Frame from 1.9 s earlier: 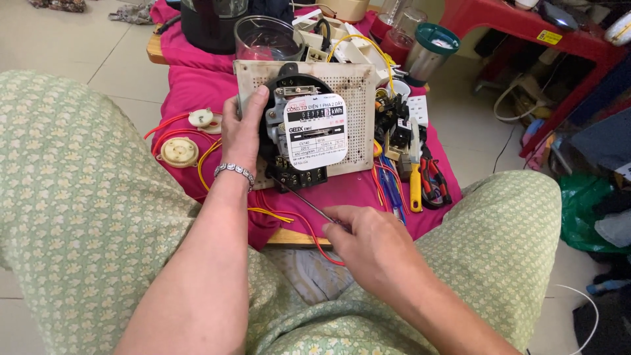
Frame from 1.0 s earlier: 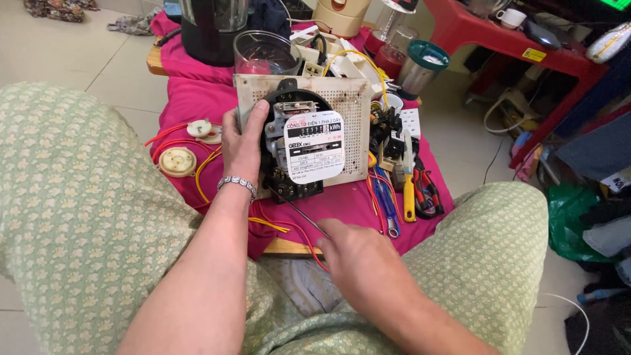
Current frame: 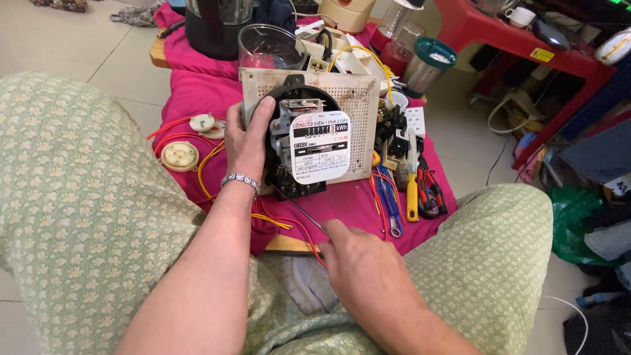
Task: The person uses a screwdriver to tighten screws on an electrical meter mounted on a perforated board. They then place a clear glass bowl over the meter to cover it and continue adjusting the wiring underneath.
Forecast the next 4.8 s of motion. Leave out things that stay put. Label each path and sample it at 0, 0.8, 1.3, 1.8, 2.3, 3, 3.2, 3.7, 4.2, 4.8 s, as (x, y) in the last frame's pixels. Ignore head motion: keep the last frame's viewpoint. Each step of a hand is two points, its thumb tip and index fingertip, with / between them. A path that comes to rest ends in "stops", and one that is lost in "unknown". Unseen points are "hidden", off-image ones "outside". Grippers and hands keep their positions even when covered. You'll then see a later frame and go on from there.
right hand: (326, 248)/(332, 234) (326, 224)/(323, 236) (324, 236)/(313, 222) (324, 239)/(323, 224) (323, 245)/(328, 232) (322, 242)/(321, 229) (335, 230)/(330, 239) (333, 229)/(325, 238) (323, 242)/(321, 231) (327, 234)/(323, 247)

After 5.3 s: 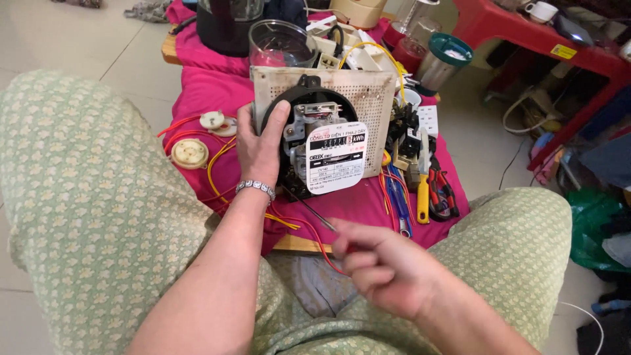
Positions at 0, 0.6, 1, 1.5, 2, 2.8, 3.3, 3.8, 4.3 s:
electric meter on perforated board: (323, 134) (324, 134) (322, 134) (307, 138) (318, 172) (316, 194) (317, 186) (314, 182) (311, 181)
red-handled screwdriver: (330, 227) (334, 235) (322, 222) (411, 215) (409, 149) (392, 173) (390, 162) (380, 164) (345, 169)
left hand: (283, 109)/(267, 105) (286, 107)/(268, 103) (284, 108)/(268, 105) (265, 100)/(258, 115) (295, 109)/(295, 128) (275, 133)/(268, 157) (270, 137)/(258, 166) (262, 136)/(261, 130) (263, 158)/(270, 140)
right hand: (347, 232)/(336, 219) (343, 227)/(334, 228) (335, 231)/(321, 219) (428, 254)/(429, 256) (399, 167)/(402, 160) (388, 192)/(390, 187) (387, 178)/(387, 174) (375, 179)/(376, 178) (336, 177)/(339, 177)

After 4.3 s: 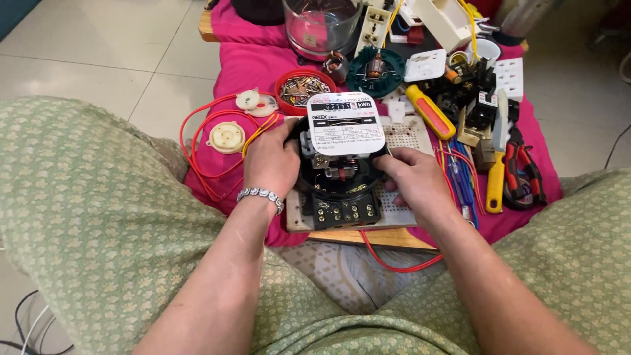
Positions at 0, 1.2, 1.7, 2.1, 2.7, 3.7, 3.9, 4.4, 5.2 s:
red-handled screwdriver: (386, 150) (381, 141) (410, 133) (430, 134) (416, 123) (426, 170) (428, 179) stops
clear glass bowl cover: (321, 22) (321, 22) (321, 22) (321, 22) (321, 22) (321, 22) (321, 22) (321, 22) (323, 4)
left hand: (291, 145)/(298, 123) (288, 145)/(297, 121) (293, 106)/(312, 91) (295, 110)/(315, 88) (230, 118)/(260, 108) (279, 59)/(273, 66) (271, 5)/(270, 46) (309, 6)/(288, 41) outside/(290, 15)
right hand: (375, 162)/(380, 160) (376, 162)/(378, 160) (406, 155)/(405, 148) (429, 159)/(437, 138) (402, 154)/(434, 114) (387, 103)/(384, 100) (380, 53)/(380, 57) (363, 10)/(369, 20) outside

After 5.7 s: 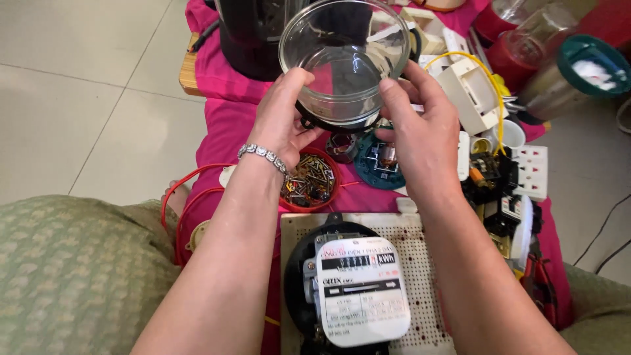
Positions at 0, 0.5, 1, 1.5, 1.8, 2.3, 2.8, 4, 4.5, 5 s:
clear glass bowl cover: (344, 59) (383, 49) (475, 145) (503, 234) (491, 241) (471, 237) (465, 237) stops
black plastic ring: (340, 101) (358, 151) (340, 246) (291, 217) (333, 268) (331, 270) (335, 270) (334, 278) (334, 277) (328, 266)
left hand: (305, 77)/(314, 74) (317, 101)/(338, 101) (354, 251)/(340, 163) (218, 247)/(237, 230) (261, 264)/(282, 263) (267, 275)/(279, 265) (272, 276)/(277, 248) (264, 250)/(272, 257) (269, 278)/(267, 268) (258, 283)/(266, 244)
right hand: (387, 85)/(401, 63) (588, 137)/(457, 107) (570, 336)/(559, 223) (548, 333)/(527, 296) (532, 322)/(518, 299) (509, 321)/(499, 289) (502, 310)/(487, 288) (498, 309)/(488, 294) (499, 305)/(483, 287) (496, 306)/(487, 293)

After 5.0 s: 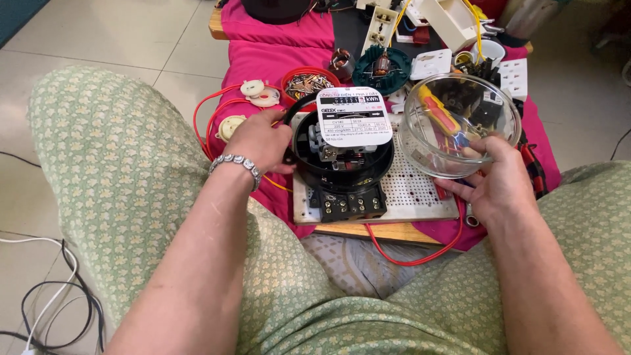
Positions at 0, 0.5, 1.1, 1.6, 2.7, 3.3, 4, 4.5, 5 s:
left hand: (281, 133)/(286, 118) (308, 159)/(300, 157) (303, 145)/(303, 131) (293, 125)/(297, 117) (288, 141)/(291, 121) (289, 130)/(296, 122) (292, 132)/(296, 133) (293, 133)/(296, 126) (295, 131)/(292, 133)
right hand: (482, 143)/(475, 140) (478, 144)/(476, 131) (476, 143)/(474, 129) (479, 144)/(477, 130) (477, 144)/(477, 129) (476, 144)/(478, 128) (477, 142)/(477, 125) (476, 145)/(481, 127) (476, 144)/(482, 126)

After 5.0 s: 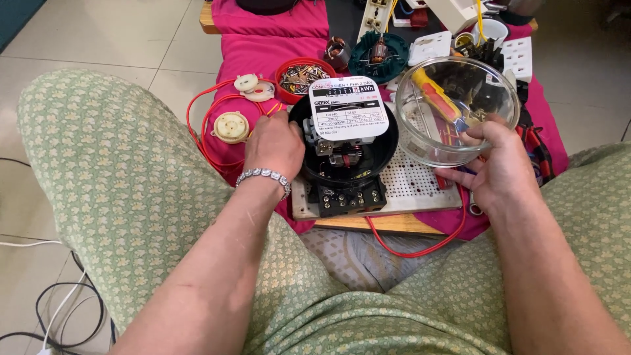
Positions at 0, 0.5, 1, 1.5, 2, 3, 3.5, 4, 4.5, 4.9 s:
clear glass bowl cover: (456, 110) (456, 111) (456, 112) (465, 103) (483, 80) (433, 52) (436, 60) (416, 81) (407, 79) (406, 76)
black plastic ring: (343, 136) (342, 137) (341, 138) (336, 133) (339, 111) (384, 110) (405, 96) (403, 92) (398, 89) (397, 86)
left hand: (290, 125)/(288, 127) (291, 122)/(288, 125) (287, 122)/(288, 126) (282, 111)/(283, 123) (278, 93)/(290, 97) (320, 54)/(337, 68) (319, 40)/(344, 69) (337, 50)/(355, 34) (320, 64)/(338, 54) (324, 64)/(340, 52)
right hand: (476, 132)/(482, 113) (475, 133)/(481, 114) (477, 133)/(484, 113) (489, 128)/(498, 105) (532, 104)/(491, 79) (506, 62)/(468, 31) (510, 67)/(467, 46) (498, 65)/(472, 23) (518, 21)/(466, 35) (520, 26)/(474, 33)

